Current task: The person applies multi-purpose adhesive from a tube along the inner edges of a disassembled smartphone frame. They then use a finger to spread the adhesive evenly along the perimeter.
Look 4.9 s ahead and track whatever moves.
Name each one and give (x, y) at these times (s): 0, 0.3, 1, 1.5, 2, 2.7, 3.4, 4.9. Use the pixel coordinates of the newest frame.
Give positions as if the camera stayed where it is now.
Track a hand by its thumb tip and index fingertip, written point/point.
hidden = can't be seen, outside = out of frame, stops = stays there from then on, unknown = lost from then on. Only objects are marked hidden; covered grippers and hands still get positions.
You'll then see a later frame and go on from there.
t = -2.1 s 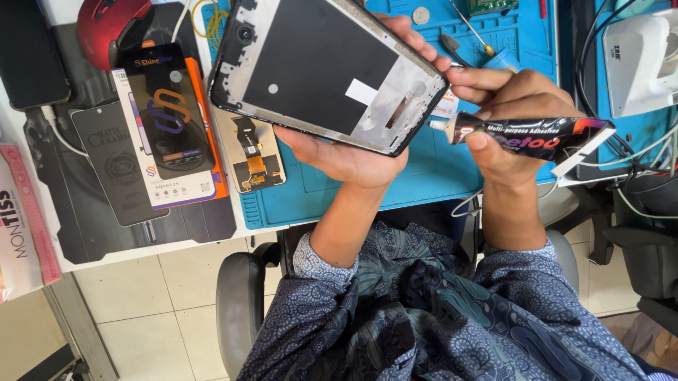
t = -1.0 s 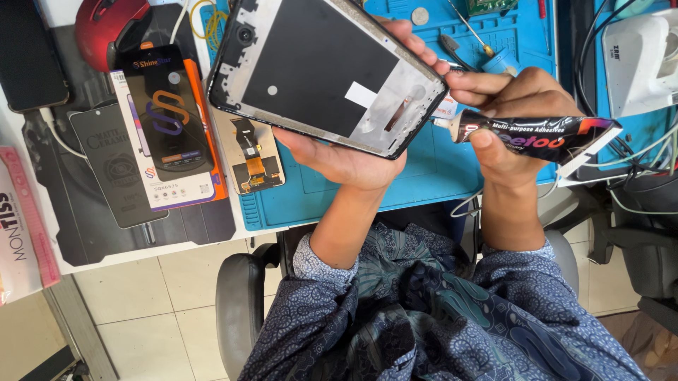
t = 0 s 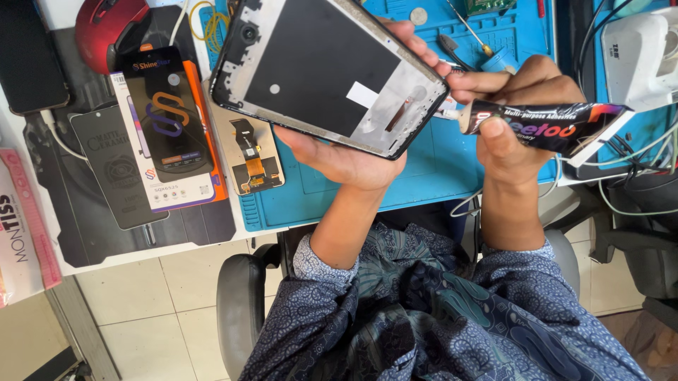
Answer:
smartphone frame: (327, 72) (330, 70) (330, 70) (330, 71) (331, 72) (334, 71) (336, 70) (403, 57)
black adhesive tube: (545, 124) (547, 120) (548, 121) (549, 121) (549, 120) (557, 112) stops
left hand: (269, 138)/(373, 44) (269, 134)/(375, 43) (268, 131)/(374, 45) (272, 133)/(374, 45) (271, 133)/(375, 47) (274, 134)/(385, 51) (277, 131)/(392, 50) (334, 41)/(423, 43)
right hand: (491, 126)/(510, 102) (497, 119)/(515, 101) (497, 118)/(515, 102) (497, 118)/(518, 99) (500, 114)/(522, 97) (511, 110)/(532, 94) (513, 106)/(535, 91) (487, 133)/(502, 108)

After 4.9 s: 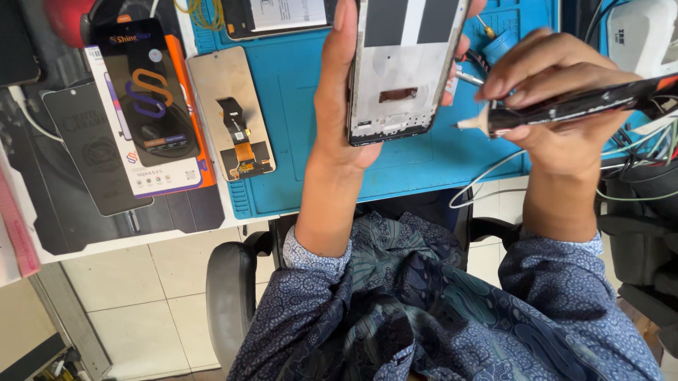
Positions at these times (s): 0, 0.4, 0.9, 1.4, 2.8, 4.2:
smartphone frame: (409, 37) (413, 48) (415, 50) (415, 53) (421, 58) (421, 64)
black adhesive tube: (577, 106) (559, 102) (548, 108) (550, 107) (562, 108) (562, 102)
left hand: (333, 18)/(431, 22) (339, 35)/(436, 13) (346, 36)/(435, 17) (348, 35)/(442, 18) (360, 33)/(445, 28) (361, 42)/(449, 30)
right hand: (497, 124)/(514, 97) (484, 128)/(488, 92) (480, 127)/(483, 92) (484, 126)/(486, 92) stops

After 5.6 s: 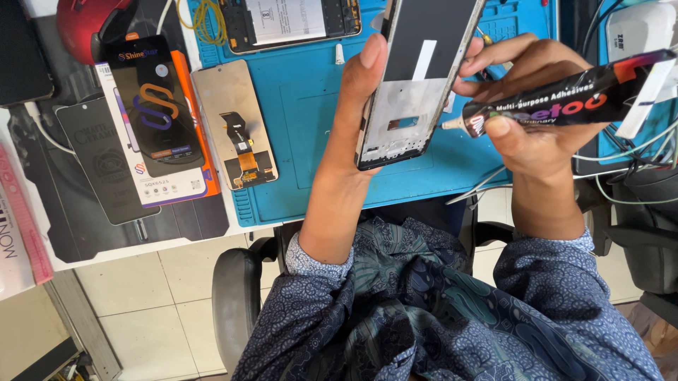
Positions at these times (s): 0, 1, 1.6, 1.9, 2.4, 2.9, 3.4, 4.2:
smartphone frame: (420, 70) (419, 73) (422, 74) (421, 74) (425, 74) (425, 75) (429, 75) (435, 76)
black adhesive tube: (559, 102) (559, 103) (564, 100) (564, 100) (567, 98) (561, 100) (572, 92) (581, 90)
left hand: (364, 49)/(439, 38) (368, 56)/(442, 43) (371, 59)/(446, 45) (370, 60)/(446, 45) (373, 64)/(448, 48) (375, 65)/(447, 52) (380, 61)/(452, 55) (384, 66)/(458, 60)
right hand: (482, 123)/(493, 94) (485, 121)/(494, 90) (493, 118)/(501, 86) (489, 118)/(502, 87) (492, 118)/(507, 88) (484, 118)/(501, 90) (496, 108)/(517, 77) (504, 110)/(530, 73)

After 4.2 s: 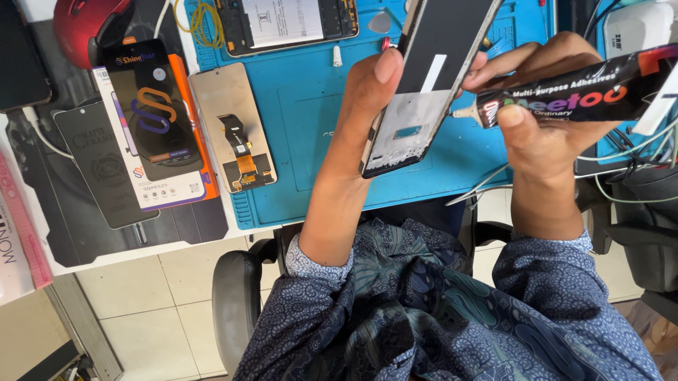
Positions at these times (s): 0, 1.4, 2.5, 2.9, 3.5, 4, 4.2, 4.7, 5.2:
smartphone frame: (431, 79) (420, 88) (412, 91) (406, 90) (321, 96) (324, 110) stops
black adhesive tube: (574, 93) (568, 120) (521, 151) (523, 148) (464, 124) (420, 117) (425, 113) (417, 117) (416, 119)
left hand: (381, 70)/(454, 64) (379, 74)/(449, 54) (376, 73)/(439, 38) (377, 66)/(439, 39) (272, 89)/(339, 52) (283, 104)/(328, 64) (287, 106)/(336, 64) (288, 107)/(335, 64) (289, 109)/(335, 69)
right hand: (499, 113)/(525, 76) (497, 121)/(517, 90) (455, 141)/(471, 120) (460, 142)/(472, 119) (422, 135)/(433, 106) (382, 142)/(379, 123) (388, 136)/(384, 119) (383, 139)/(379, 124) (379, 139)/(376, 126)

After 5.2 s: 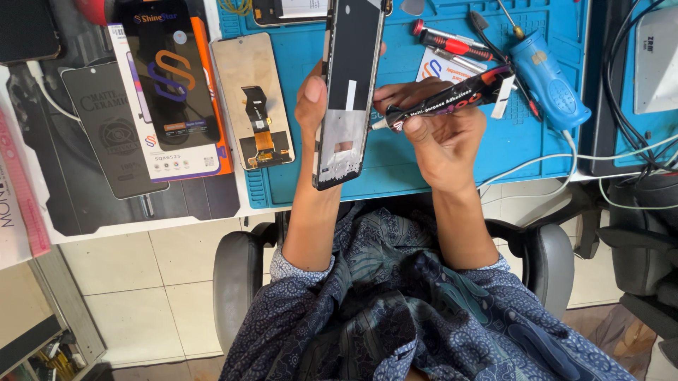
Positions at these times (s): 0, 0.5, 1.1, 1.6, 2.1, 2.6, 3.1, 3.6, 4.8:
smartphone frame: (349, 89) (355, 91) (358, 92) (362, 95) (364, 95) (367, 95) (364, 99) (376, 106) (374, 106)
black adhesive tube: (448, 101) (458, 94) (459, 96) (464, 95) (466, 96) (469, 91) (468, 100) (495, 164) (474, 168)
left hand: (311, 79)/(360, 43) (316, 85)/(364, 43) (322, 89)/(370, 44) (324, 94)/(378, 41) (327, 95)/(381, 42) (330, 98)/(384, 53) (323, 96)/(382, 50) (333, 103)/(399, 63) (340, 97)/(407, 62)
right hand: (406, 118)/(403, 105) (415, 113)/(411, 101) (414, 114)/(409, 101) (418, 115)/(416, 97) (420, 114)/(417, 99) (427, 106)/(423, 96) (424, 118)/(424, 99) (436, 159)/(456, 140) (419, 158)/(436, 141)

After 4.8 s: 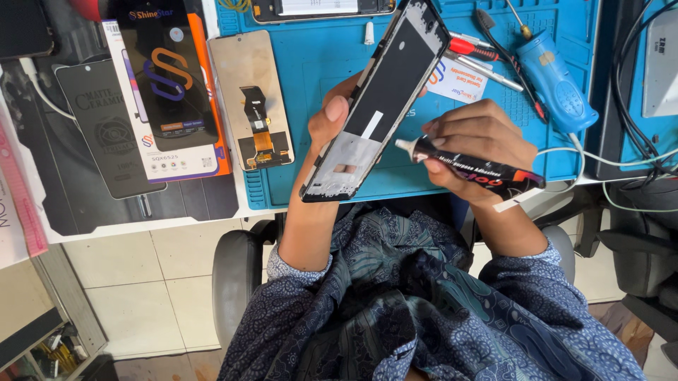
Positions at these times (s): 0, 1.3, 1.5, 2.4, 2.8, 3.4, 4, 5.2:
black adhesive tube: (476, 170) (480, 163) (486, 159) (488, 155) (489, 156) (490, 154) (499, 146) (506, 144)
left hand: (339, 97)/(408, 61) (341, 97)/(411, 65) (342, 96)/(412, 66) (338, 98)/(411, 69) (340, 101)/(412, 71) (337, 103)/(410, 75) (335, 104)/(410, 78) (336, 108)/(411, 81)
right hand: (419, 160)/(437, 141) (424, 153)/(445, 134) (428, 149)/(447, 132) (430, 144)/(450, 126) (432, 145)/(451, 127) (433, 144)/(453, 126) (447, 132)/(463, 121) (453, 128)/(470, 116)

